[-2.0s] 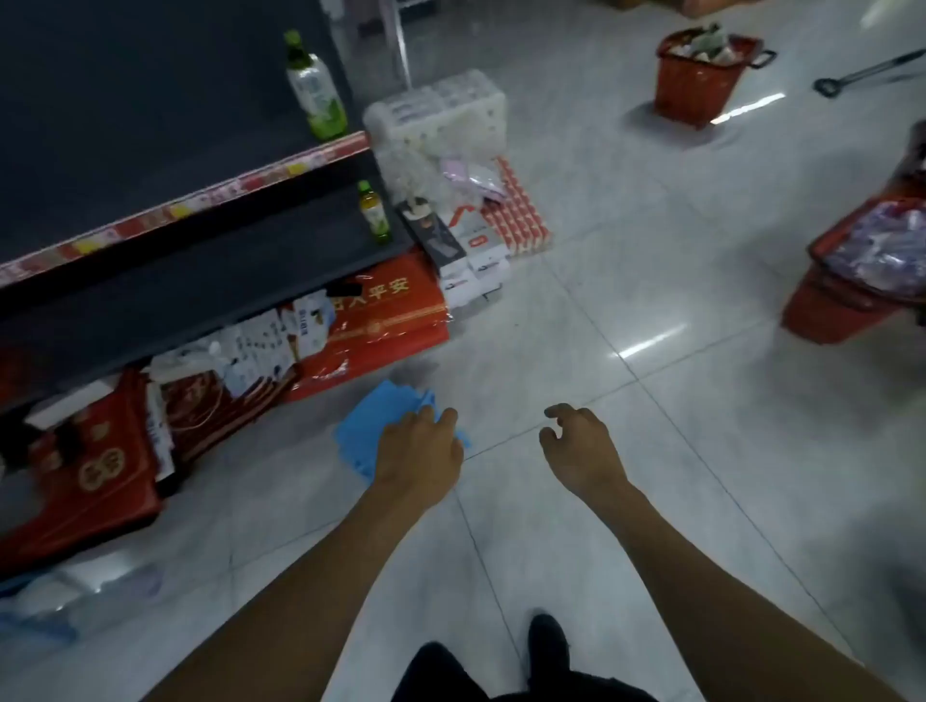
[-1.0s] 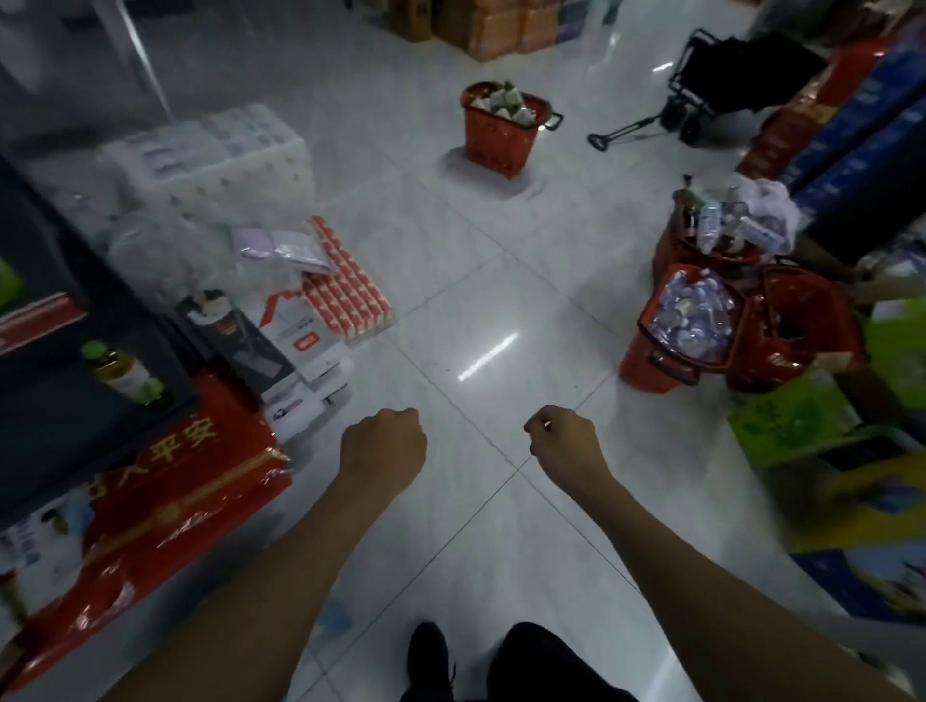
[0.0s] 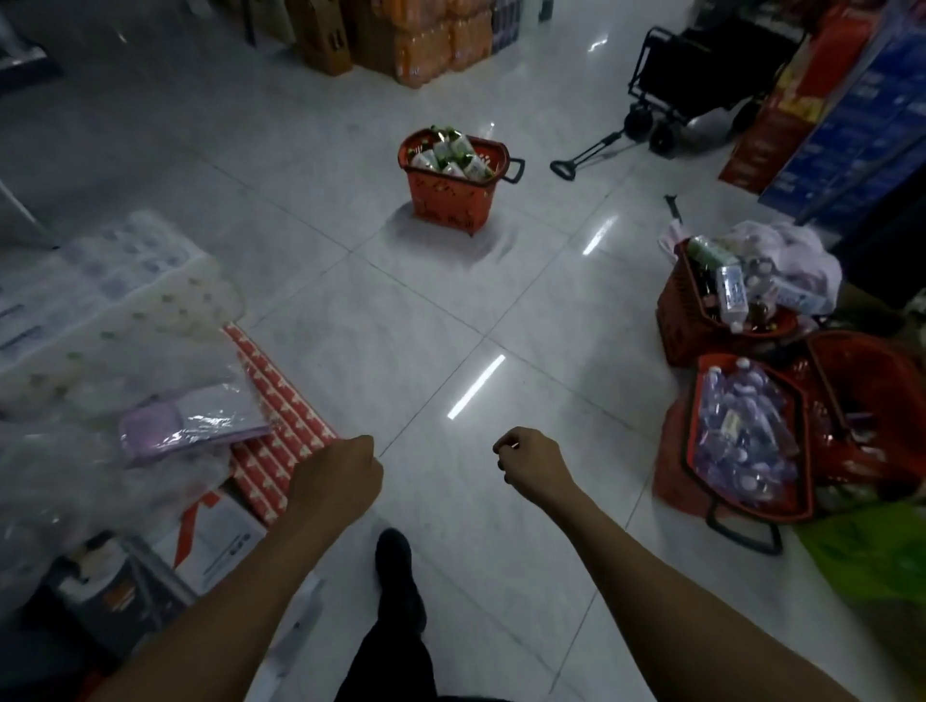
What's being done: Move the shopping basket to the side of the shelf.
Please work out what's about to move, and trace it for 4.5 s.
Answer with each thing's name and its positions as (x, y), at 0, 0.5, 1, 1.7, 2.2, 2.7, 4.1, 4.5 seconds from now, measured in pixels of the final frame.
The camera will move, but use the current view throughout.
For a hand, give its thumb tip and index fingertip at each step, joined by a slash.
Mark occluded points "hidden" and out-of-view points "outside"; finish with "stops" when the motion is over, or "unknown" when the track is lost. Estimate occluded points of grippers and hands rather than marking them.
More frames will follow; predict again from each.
red shopping basket: (453, 180) (453, 180) (453, 180) (453, 180) (453, 180) (455, 182) (531, 75) (547, 120)
large green tea bottle: hidden hidden (479, 171) (479, 171) (479, 171) (478, 171) (545, 66) (531, 109)
large green tea bottle: hidden hidden (424, 163) (424, 163) (424, 163) (423, 163) (522, 21) (572, 71)
large green tea bottle: hidden hidden (455, 175) (455, 175) (455, 175) (454, 174) (523, 54) (539, 98)
large green tea bottle: hidden hidden (461, 148) (461, 148) (461, 148) (461, 148) (571, 17) (586, 64)
left hand: (364, 453)/(360, 469) (390, 239)/(385, 243) (435, 143)/(427, 152) (415, 57)/(410, 62) (425, 95)/(414, 97) (416, 140)/(409, 148) outside (620, 41)/(619, 50)
right hand: (510, 449)/(492, 451) (500, 254)/(489, 262) (514, 164)/(510, 177) (487, 71)/(491, 79) (490, 117)/(506, 126) (495, 155)/(515, 159) (550, 44)/(557, 55) (517, 83)/(516, 89)

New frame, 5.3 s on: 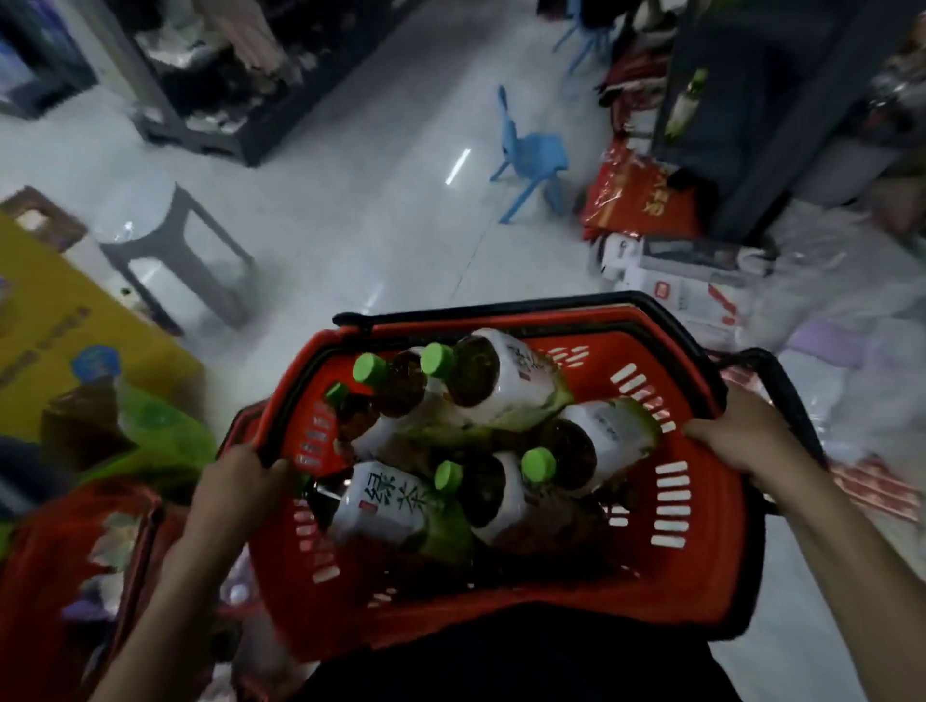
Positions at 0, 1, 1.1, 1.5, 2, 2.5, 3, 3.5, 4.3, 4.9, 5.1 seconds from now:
red shopping basket: (506, 475) (502, 130) (489, 105) (464, 35) outside outside outside outside (568, 25) (564, 78) (564, 80)
large green tea bottle: (593, 446) (553, 125) (537, 102) (507, 38) outside outside outside outside (595, 39) (586, 91) (586, 94)
large green tea bottle: (388, 510) (434, 151) (427, 124) (411, 54) outside outside outside outside (539, 32) (534, 87) (532, 90)
large green tea bottle: (518, 502) (505, 160) (493, 135) (466, 64) (454, 7) outside outside outside (570, 42) (563, 93) (562, 97)
large green tea bottle: (499, 379) (507, 76) (497, 51) outside outside outside outside outside (584, 8) (571, 63) (571, 64)
left hand: (283, 461)/(263, 479) (397, 96)/(385, 110) (392, 73)/(380, 86) (380, 7)/(370, 19) outside outside outside outside (532, 9)/(521, 13) (526, 69)/(513, 74) (522, 73)/(512, 76)
right hand: (680, 431)/(683, 403) (599, 116)/(605, 115) (583, 96)/(587, 89) (542, 26)/(552, 29) outside outside outside outside (617, 34)/(623, 39) (603, 79)/(610, 81) (605, 83)/(611, 82)

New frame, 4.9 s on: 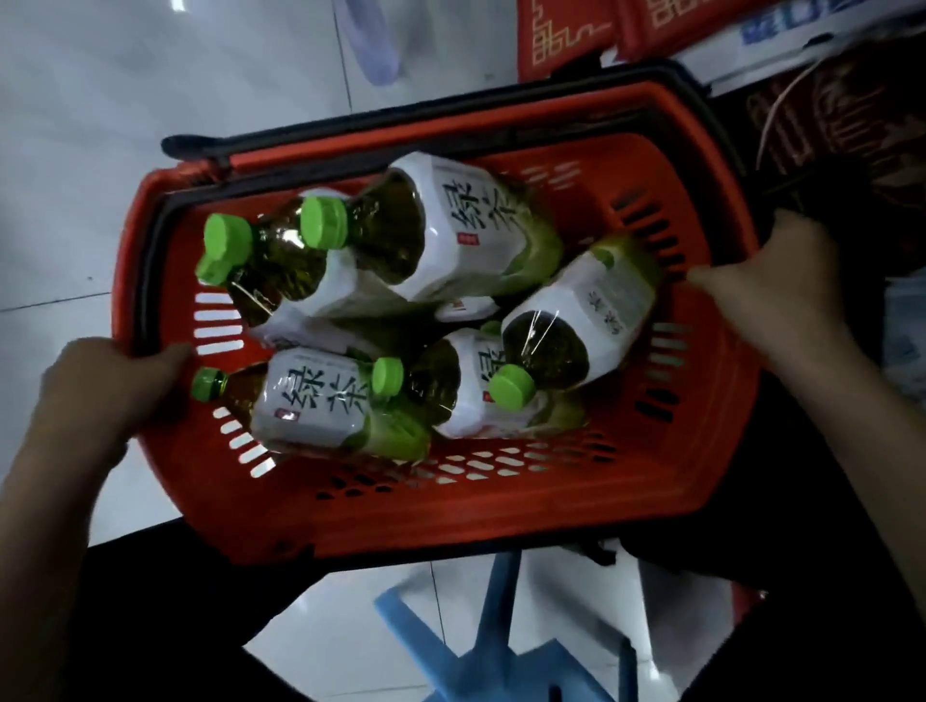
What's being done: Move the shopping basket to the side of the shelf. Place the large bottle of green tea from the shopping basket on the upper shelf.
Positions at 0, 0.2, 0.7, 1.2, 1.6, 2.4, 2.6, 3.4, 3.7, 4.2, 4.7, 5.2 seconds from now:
red shopping basket: (441, 326) (449, 333) (463, 433) (442, 433) stops
large green tea bottle: (579, 318) (577, 327) (594, 445) (568, 445) (574, 404) hidden hidden hidden hidden hidden hidden hidden
large green tea bottle: (318, 404) (315, 401) (328, 431) (296, 422) stops
large green tea bottle: (475, 385) (477, 390) (482, 448) (495, 472) stops
large green tea bottle: (441, 232) (442, 233) (478, 340) (479, 377) stops
left hand: (204, 344)/(164, 372) (196, 344)/(166, 377) (255, 366)/(170, 313) (469, 473)/(468, 436) (513, 419)/(529, 362) unknown
right hand: (675, 273)/(709, 234) (690, 291)/(723, 254) (710, 442)/(772, 376) (601, 476)/(611, 364) (619, 426)/(590, 335) unknown

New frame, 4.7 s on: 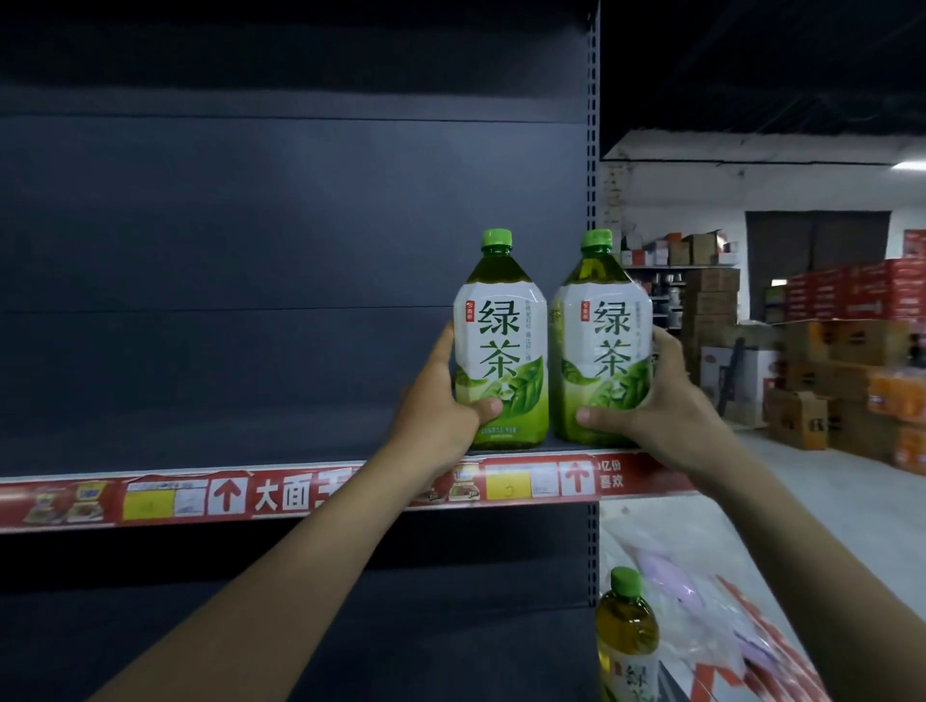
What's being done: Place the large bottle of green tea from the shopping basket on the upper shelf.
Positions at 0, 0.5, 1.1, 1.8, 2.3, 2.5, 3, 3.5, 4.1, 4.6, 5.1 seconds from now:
large green tea bottle: hidden hidden hidden hidden hidden hidden hidden hidden hidden outside (248, 339)
left hand: (500, 407)/(473, 319) (450, 438)/(423, 360) unknown
right hand: (577, 420)/(635, 331) (521, 435)/(586, 335) unknown

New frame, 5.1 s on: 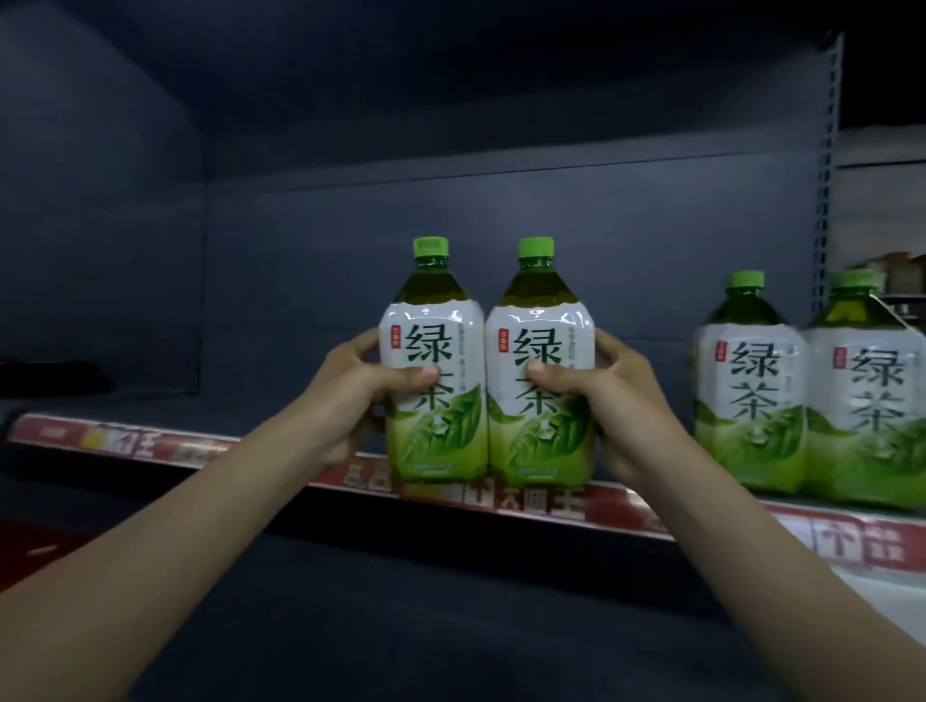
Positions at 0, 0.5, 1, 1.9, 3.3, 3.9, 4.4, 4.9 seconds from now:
large green tea bottle: (750, 388) (750, 388) (750, 388) (691, 384) (713, 390) stops
large green tea bottle: (433, 368) (497, 379) stops
large green tea bottle: (540, 369) (591, 378) (608, 374) (620, 378) (648, 380) (648, 382) hidden hidden
large green tea bottle: (865, 394) (865, 394) (865, 394) (865, 394) (832, 392) (842, 388) hidden hidden
left hand: (441, 387)/(433, 349) (503, 374)/(495, 346) (629, 424)/(578, 338) (653, 433)/(572, 337) (658, 438)/(595, 383) (673, 442)/(593, 372) (231, 668)/(235, 610) unknown
right hand: (525, 377)/(541, 337) (574, 375)/(588, 348) (729, 444)/(789, 364) (697, 435)/(742, 377) (804, 438)/(836, 378) (748, 439)/(860, 354) (302, 641)/(311, 589) outside

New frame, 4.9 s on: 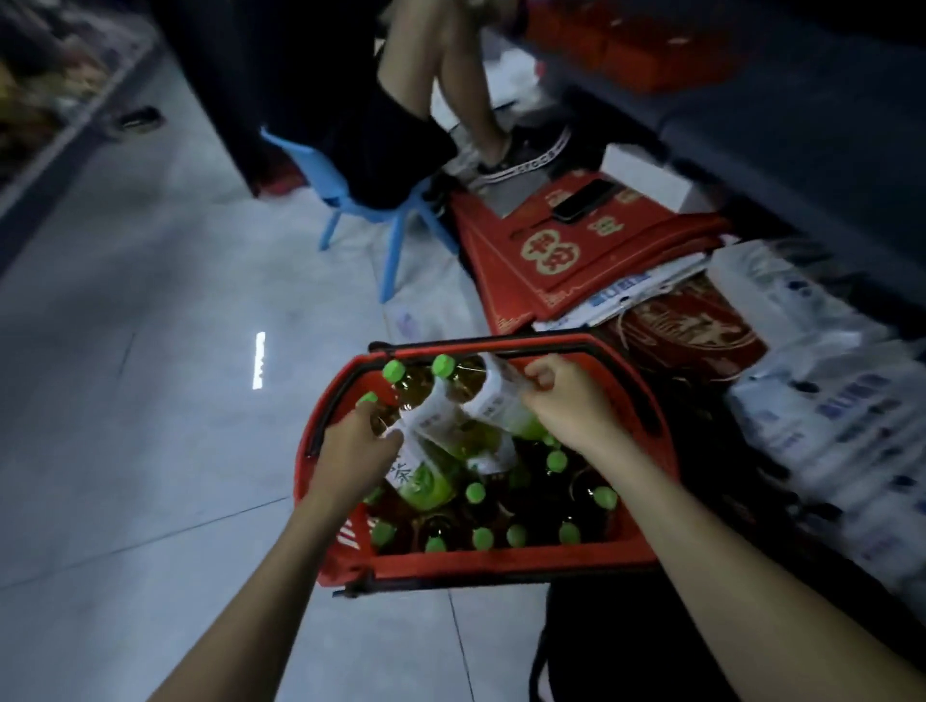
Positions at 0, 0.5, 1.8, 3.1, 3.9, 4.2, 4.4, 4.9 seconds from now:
large green tea bottle: (495, 394) (487, 386) (530, 381) hidden hidden hidden hidden hidden
left hand: (396, 430)/(397, 418) (482, 432)/(481, 420) (522, 397)/(494, 368) unknown
right hand: (521, 391)/(522, 377) (503, 412)/(525, 349) (534, 417)/(549, 357) unknown

